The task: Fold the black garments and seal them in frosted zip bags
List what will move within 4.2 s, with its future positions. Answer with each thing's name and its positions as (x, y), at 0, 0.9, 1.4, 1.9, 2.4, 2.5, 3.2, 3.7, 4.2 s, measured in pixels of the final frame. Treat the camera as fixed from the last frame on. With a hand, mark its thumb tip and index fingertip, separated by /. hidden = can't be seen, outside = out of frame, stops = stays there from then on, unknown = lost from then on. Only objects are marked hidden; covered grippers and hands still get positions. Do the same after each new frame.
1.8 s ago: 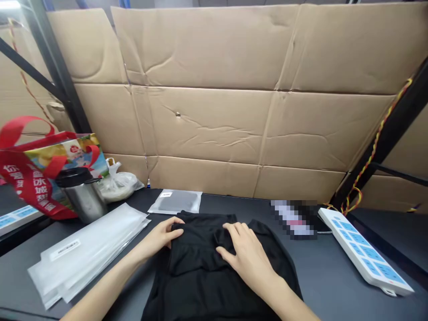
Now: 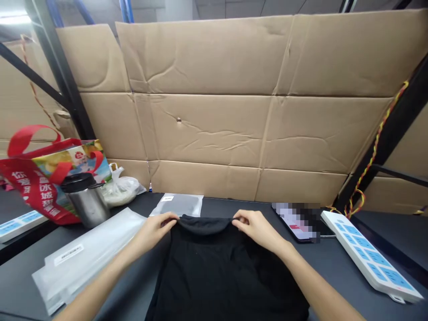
black garment: (217, 267) (209, 259) (213, 288) stops
black garment: (182, 205) (182, 205) (186, 203) (226, 228) (231, 226) (232, 224) (225, 230) (224, 242) (223, 265)
frosted zip bag with barcode label: (179, 205) (179, 205) (182, 203) (222, 229) (228, 229) (229, 227) (222, 226) (223, 229) (220, 225)
left hand: (176, 221)/(180, 220) (191, 250)/(200, 235) (170, 208)/(180, 201) (212, 240)/(224, 233) (205, 242)/(211, 242) (206, 243)/(213, 246) (195, 237)/(202, 237) (197, 245)/(215, 234) (182, 222)/(202, 215)
right hand: (235, 222)/(233, 226) (249, 232)/(244, 233) (244, 242)/(235, 233) (251, 236)/(238, 227) (216, 248)/(206, 241) (216, 246)/(207, 246) (249, 237)/(240, 232) (236, 237)/(228, 238) (244, 275)/(228, 267)

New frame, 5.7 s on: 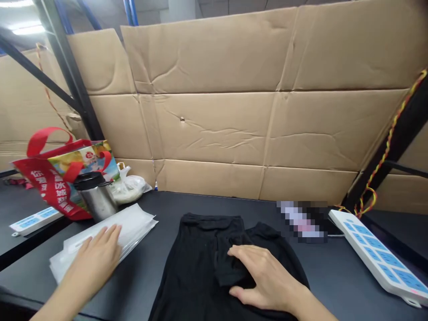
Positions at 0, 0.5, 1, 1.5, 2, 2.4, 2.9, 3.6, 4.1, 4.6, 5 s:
black garment: (231, 260) (252, 252) (255, 250) (217, 251) (239, 249) (233, 245) (233, 275) (231, 267) (233, 265) (233, 266) (228, 263)
left hand: (132, 239)/(139, 228) (225, 240)/(222, 243) (227, 229)/(221, 226) (192, 233)/(190, 230) (192, 231)/(192, 229) (185, 223)/(186, 220) (168, 303)/(179, 302) (189, 219)/(193, 210) (200, 243)/(207, 224) (194, 239)/(202, 223) (194, 235)/(197, 217)
right hand: (238, 287)/(229, 258) (278, 239)/(278, 234) (286, 232)/(291, 225) (239, 250)/(238, 231) (301, 238)/(298, 232) (275, 228)/(271, 226) (312, 281)/(303, 280) (256, 222)/(258, 230) (266, 230)/(259, 227) (267, 224)/(263, 216) (262, 242)/(256, 224)

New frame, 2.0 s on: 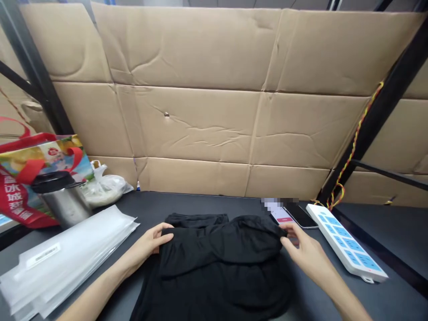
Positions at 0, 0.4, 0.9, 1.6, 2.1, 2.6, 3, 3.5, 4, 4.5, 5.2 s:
black garment: (224, 248) (218, 245) (218, 276) (216, 267) (219, 265) (218, 266) (214, 264) (217, 254) stops
left hand: (176, 233)/(176, 231) (167, 226)/(169, 222) (144, 316)/(158, 313) (173, 221)/(177, 212) (185, 245)/(192, 225) (178, 242)/(186, 224) (178, 237)/(182, 219) (167, 225)/(171, 214) (165, 229)/(172, 220) stops
right hand: (281, 233)/(279, 227) (259, 225)/(255, 223) (290, 273)/(283, 273) (240, 220)/(243, 228) (250, 227)/(243, 225) (251, 221)/(248, 214) (247, 239)/(241, 222) (267, 217)/(261, 213) (261, 222)/(257, 223) stops

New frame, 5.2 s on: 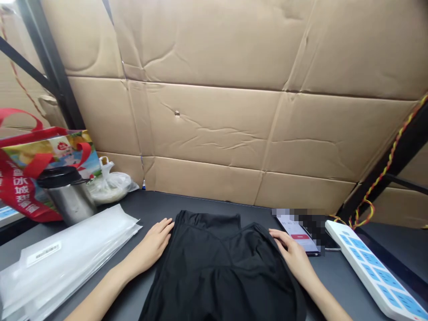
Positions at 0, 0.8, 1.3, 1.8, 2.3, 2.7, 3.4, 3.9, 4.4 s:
black garment: (222, 268) (222, 268) (222, 268) (222, 268) (222, 268) (215, 272) (212, 282) (213, 282) (229, 277)
left hand: (168, 234)/(176, 225) (168, 235)/(175, 226) (167, 234)/(175, 226) (167, 235)/(175, 226) (161, 231)/(168, 229) (181, 215)/(182, 213) (159, 253)/(166, 257) (178, 255)/(191, 236) (227, 252)/(236, 235)
right hand: (274, 238)/(268, 238) (274, 239)/(267, 237) (272, 239)/(266, 239) (272, 240)/(264, 238) (273, 234)/(267, 230) (233, 220)/(231, 214) (241, 251)/(240, 258) (237, 251)/(225, 239) (260, 226)/(263, 231)

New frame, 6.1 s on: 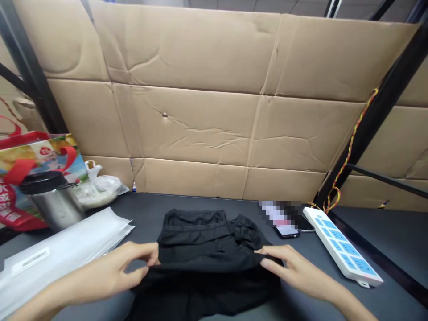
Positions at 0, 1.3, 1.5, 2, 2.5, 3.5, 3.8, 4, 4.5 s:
black garment: (211, 251) (206, 242) (190, 244) (205, 241) (211, 238) (193, 244) (193, 250) (189, 248) (191, 246)
left hand: (152, 258)/(147, 265) (237, 265)/(240, 248) (232, 274)/(237, 250) (170, 254)/(185, 242) (174, 256)/(188, 242) (179, 262)/(188, 258) (180, 262)/(190, 256) (164, 246)/(172, 238) (96, 235)/(94, 239)
right hand: (263, 260)/(257, 260) (216, 221)/(223, 225) (201, 233)/(204, 232) (227, 226)/(234, 227) (237, 224)/(238, 223) (189, 250)/(181, 235) (187, 275)/(183, 237) (193, 265)/(184, 233) (188, 265)/(184, 232)

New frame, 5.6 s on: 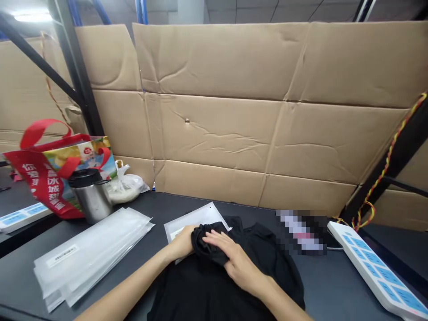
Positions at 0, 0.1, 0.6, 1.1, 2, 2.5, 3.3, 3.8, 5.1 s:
black garment: (204, 292) (204, 292) (204, 292) (204, 292) (204, 292) (204, 292) (204, 292) (204, 292) (215, 278)
black garment: (209, 243) (211, 245) (204, 252) (205, 231) (206, 227) (204, 228) (208, 226) (189, 206) (180, 208)
frosted zip bag with barcode label: (194, 223) (194, 223) (192, 224) (202, 226) (202, 229) (200, 232) (204, 228) (183, 207) (176, 208)
left hand: (205, 239)/(208, 243) (202, 237)/(205, 242) (212, 229)/(216, 236) (210, 234)/(216, 235) (212, 253)/(216, 235) (233, 238)/(235, 237) (181, 247)/(196, 234) (168, 220)/(185, 204) (181, 239)/(180, 238)
right hand: (230, 257)/(207, 233) (239, 272)/(205, 247) (219, 261)/(195, 241) (205, 250)/(202, 238) (236, 241)/(228, 238) (240, 238)/(234, 235) (239, 238)/(234, 243) (233, 248)/(231, 233) (250, 237)/(246, 241)

